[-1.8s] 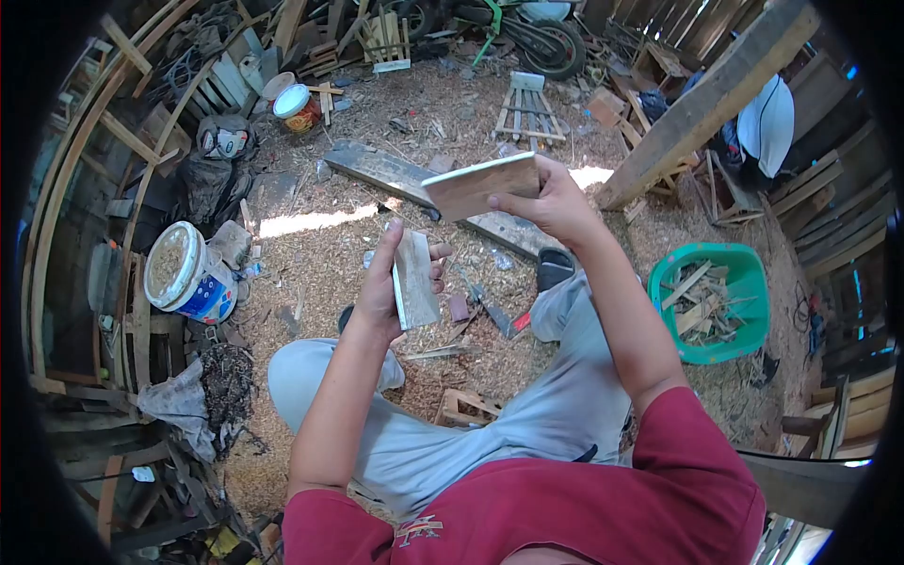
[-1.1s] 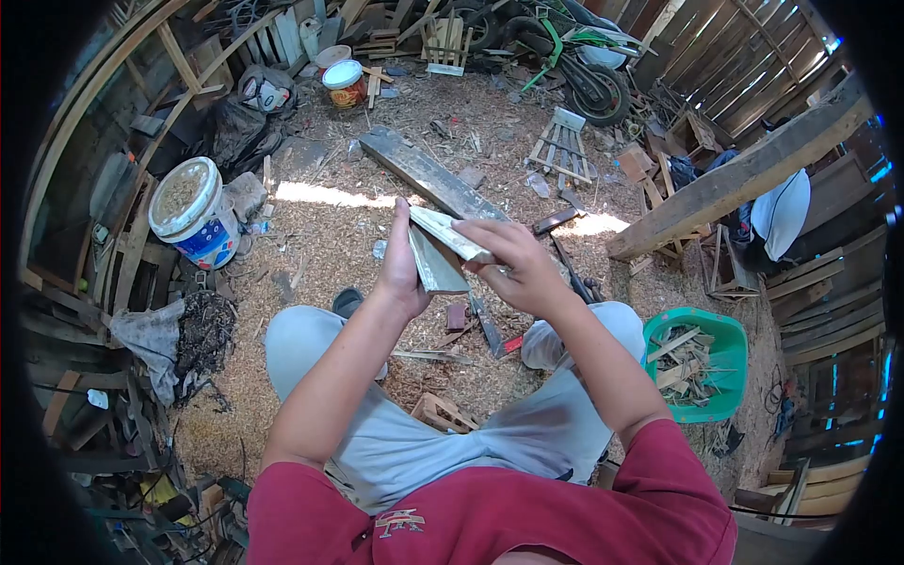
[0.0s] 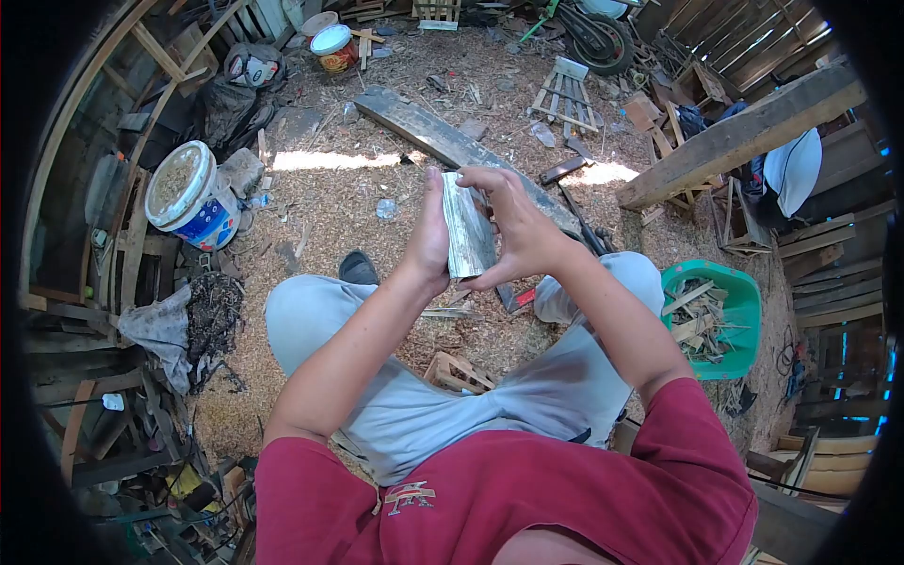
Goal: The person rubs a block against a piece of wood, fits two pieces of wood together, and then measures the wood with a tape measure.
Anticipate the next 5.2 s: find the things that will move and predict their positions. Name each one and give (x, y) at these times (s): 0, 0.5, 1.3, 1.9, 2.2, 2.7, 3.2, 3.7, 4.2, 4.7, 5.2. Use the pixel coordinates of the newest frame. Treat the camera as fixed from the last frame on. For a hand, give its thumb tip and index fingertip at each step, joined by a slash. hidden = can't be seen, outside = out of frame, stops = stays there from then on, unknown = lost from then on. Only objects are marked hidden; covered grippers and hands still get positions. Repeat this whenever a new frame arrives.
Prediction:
small flat wooden board: (456, 229) (472, 242) (461, 210) (473, 214) (479, 202) (485, 202) (484, 178) (475, 200) (465, 210) (480, 239) (476, 240)
small pale wooden board: (473, 229) (491, 242) (484, 199) (493, 202) (494, 182) (485, 175) (440, 171) (459, 195) (443, 197) (400, 222) (412, 232)
left hand: (429, 166)/(487, 181) (498, 236)/(504, 193) (492, 244)/(458, 160) (479, 235)/(476, 162) (493, 233)/(486, 144) (472, 193)/(456, 162) (460, 174)/(456, 157) (479, 224)/(455, 169) (461, 211)/(433, 176) (376, 195)/(400, 204) (402, 219)/(406, 215)
right hand: (472, 282)/(463, 182) (486, 299)/(511, 216) (509, 242)/(575, 115) (489, 218)/(496, 209) (496, 203)/(498, 193) (519, 203)/(523, 163) (503, 170)/(506, 159) (493, 199)/(476, 201) (475, 222)/(463, 220) (491, 236)/(481, 245) (495, 240)/(498, 248)

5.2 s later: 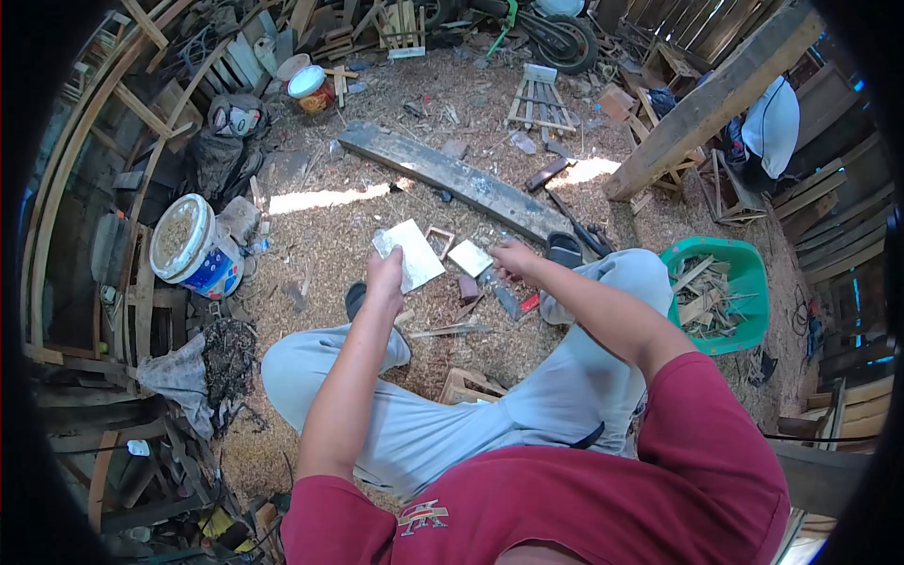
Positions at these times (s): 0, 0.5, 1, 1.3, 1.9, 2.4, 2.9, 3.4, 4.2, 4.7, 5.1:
small pale wooden board: (410, 256) (429, 259) (452, 269) (452, 269) (452, 269) (452, 269) (452, 269) (452, 269) (452, 269) hidden hidden
left hand: (395, 243)/(399, 239) (411, 248)/(421, 242) (392, 235)/(382, 234) (383, 201)/(386, 202) (433, 197)/(439, 205) (442, 219)/(450, 239) (398, 179)/(392, 187) (502, 110)/(494, 120) (545, 447)/(535, 410) unknown
right hand: (487, 251)/(493, 258) (456, 270)/(454, 268) (487, 233)/(494, 226) (501, 213)/(503, 199) (537, 191)/(541, 178) (625, 290)/(625, 289) (661, 527)/(648, 526) (275, 547)/(273, 543) outside outside outside

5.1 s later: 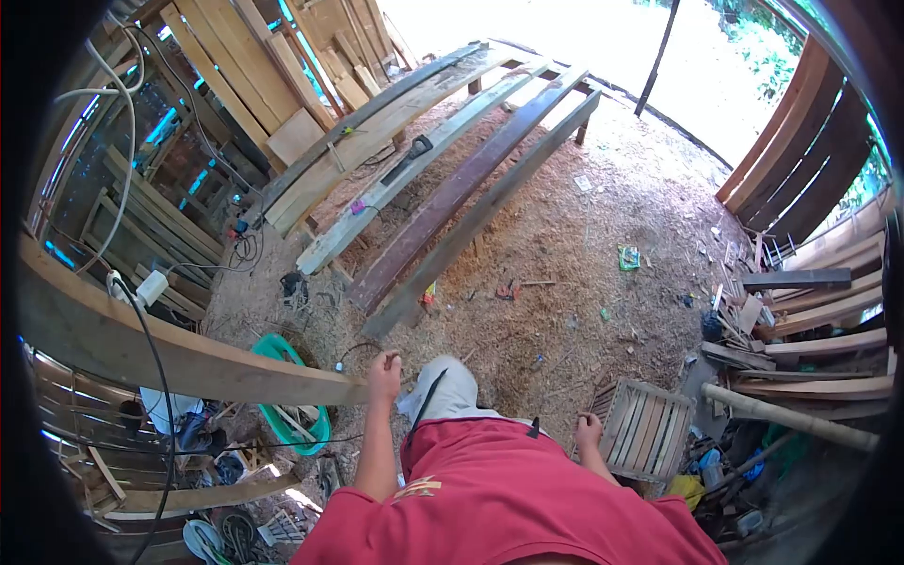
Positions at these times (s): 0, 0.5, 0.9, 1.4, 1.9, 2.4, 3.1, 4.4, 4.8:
pink tape measure: (357, 206) (357, 206) (357, 206) (361, 205) (374, 206) (429, 200) (568, 293) (549, 479) outside
hand saw with dark handle: (407, 158) (407, 158) (407, 158) (407, 158) (407, 156) (412, 157) (450, 220) (384, 493) (332, 545)
left hand: (397, 358)/(396, 353) (391, 280)/(390, 281) (375, 216)/(366, 216) (369, 204)/(355, 198) (369, 196)/(366, 204) (417, 202)/(425, 198) (570, 307)/(562, 292) (561, 496)/(547, 485) outside
right hand: (582, 413)/(578, 413) (567, 366)/(565, 364) (489, 220)/(489, 222) (433, 166)/(432, 163) (423, 146)/(417, 142) (435, 151)/(433, 147) (457, 205)/(455, 210) (370, 477)/(370, 473) (329, 530)/(329, 519)

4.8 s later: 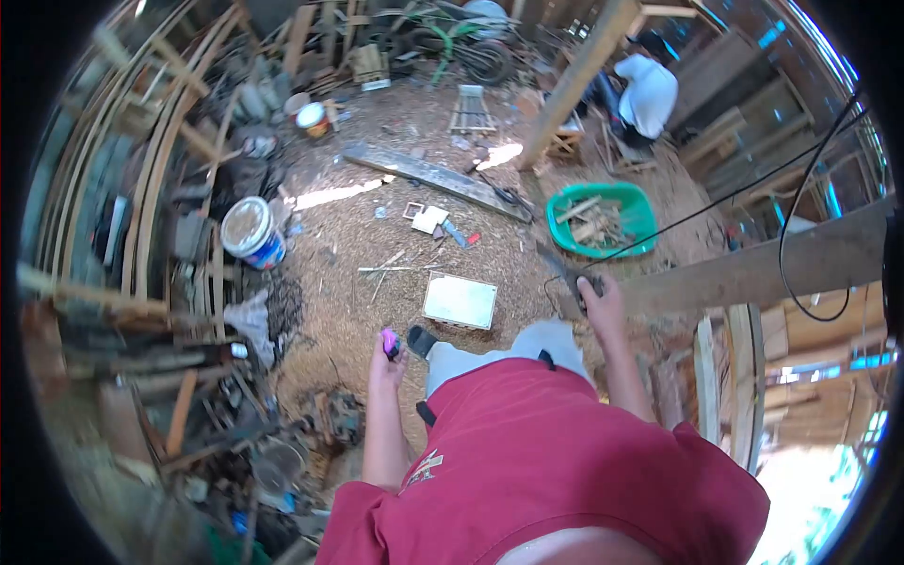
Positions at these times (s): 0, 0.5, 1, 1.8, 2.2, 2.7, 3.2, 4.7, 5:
pink tape measure: (390, 343) (356, 214) (402, 185) (418, 176) (434, 173) (443, 181) (426, 174) stops
hand saw with dark handle: (571, 275) (516, 138) (458, 145) (436, 168) stops
left hand: (373, 334)/(391, 338) (342, 207)/(358, 212) (394, 181)/(399, 185) (418, 175)/(421, 174) (434, 173)/(437, 175) (439, 185)/(441, 179) (423, 179)/(423, 175) stops
right hand: (580, 280)/(584, 282) (557, 165)/(551, 170) (473, 160)/(474, 165) (463, 145)/(466, 147) (439, 180)/(438, 173) (451, 182)/(451, 176) (435, 174)/(433, 169) (447, 172)/(449, 171) (444, 173)/(443, 171)

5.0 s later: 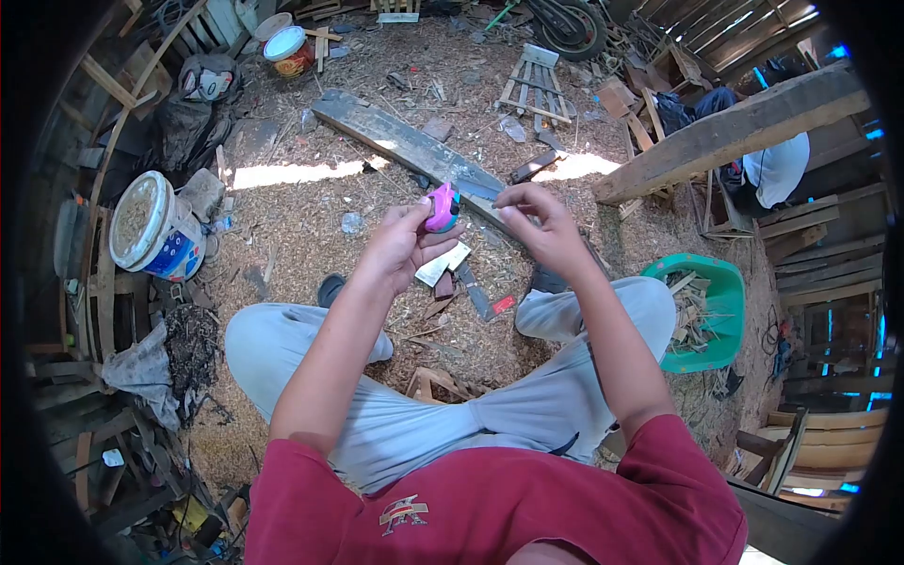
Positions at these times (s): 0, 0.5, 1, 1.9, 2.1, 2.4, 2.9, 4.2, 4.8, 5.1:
small pale wooden board: (432, 268) (432, 268) (432, 268) (432, 268) (432, 268) (432, 268) (432, 268) (412, 235) (249, 153) (293, 184)
pink tape measure: (441, 209) (478, 225) (480, 233) (467, 260) (460, 259) (448, 298) (444, 289) (497, 275) (465, 277) (470, 290)
left hand: (428, 198)/(440, 207) (463, 220)/(462, 221) (468, 230)/(457, 221) (411, 186)/(408, 200) (346, 153)/(358, 161) (269, 148)/(284, 146) (265, 152)/(283, 161) (409, 235)/(402, 238) (188, 163)/(257, 107) (224, 199)/(298, 137)
right hand: (505, 213)/(502, 204) (474, 243)/(493, 220) (475, 243)/(489, 225) (457, 276)/(468, 260) (451, 270)/(458, 251) (436, 279)/(439, 294) (436, 268)/(439, 287) (492, 269)/(494, 284) (456, 270)/(457, 281) (464, 281)/(463, 292)

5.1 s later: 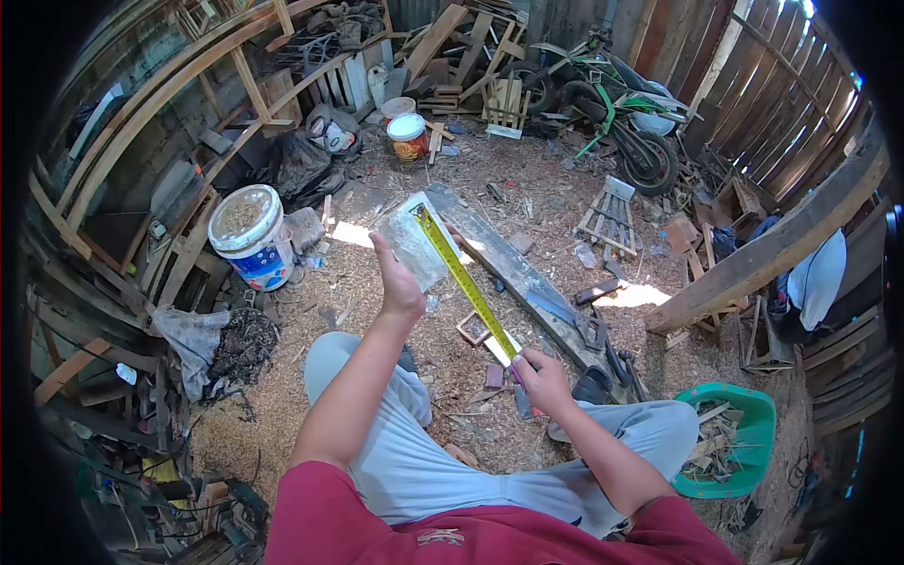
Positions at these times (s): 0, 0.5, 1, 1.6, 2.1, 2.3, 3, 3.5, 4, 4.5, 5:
small pale wooden board: (417, 243) (427, 242) (437, 245) (452, 258) (476, 277) (494, 292) (499, 298) (502, 301) (504, 304) (506, 308) (510, 310)
pink tape measure: (520, 367) (509, 365) (508, 368) (511, 361) (506, 353) (512, 345) (512, 347) (511, 355) (515, 355) (514, 361) (516, 366)
left hand: (365, 232)/(426, 213) (377, 233)/(444, 214) (421, 229)/(454, 223) (444, 238)/(470, 237) (467, 259)/(490, 256) (486, 276)/(509, 274) (494, 285)/(516, 282) (497, 289)/(519, 287) (493, 285)/(521, 289) (463, 280)/(520, 290) (475, 281)/(524, 294)
right hand: (517, 358)/(513, 368) (504, 354)/(504, 369) (505, 358)/(505, 371) (507, 357)/(507, 367) (491, 357)/(508, 341) (499, 350)/(513, 332) (503, 347)/(504, 340) (514, 351)/(501, 336) (513, 349)/(504, 339) (516, 352)/(503, 354) (522, 354)/(504, 357)

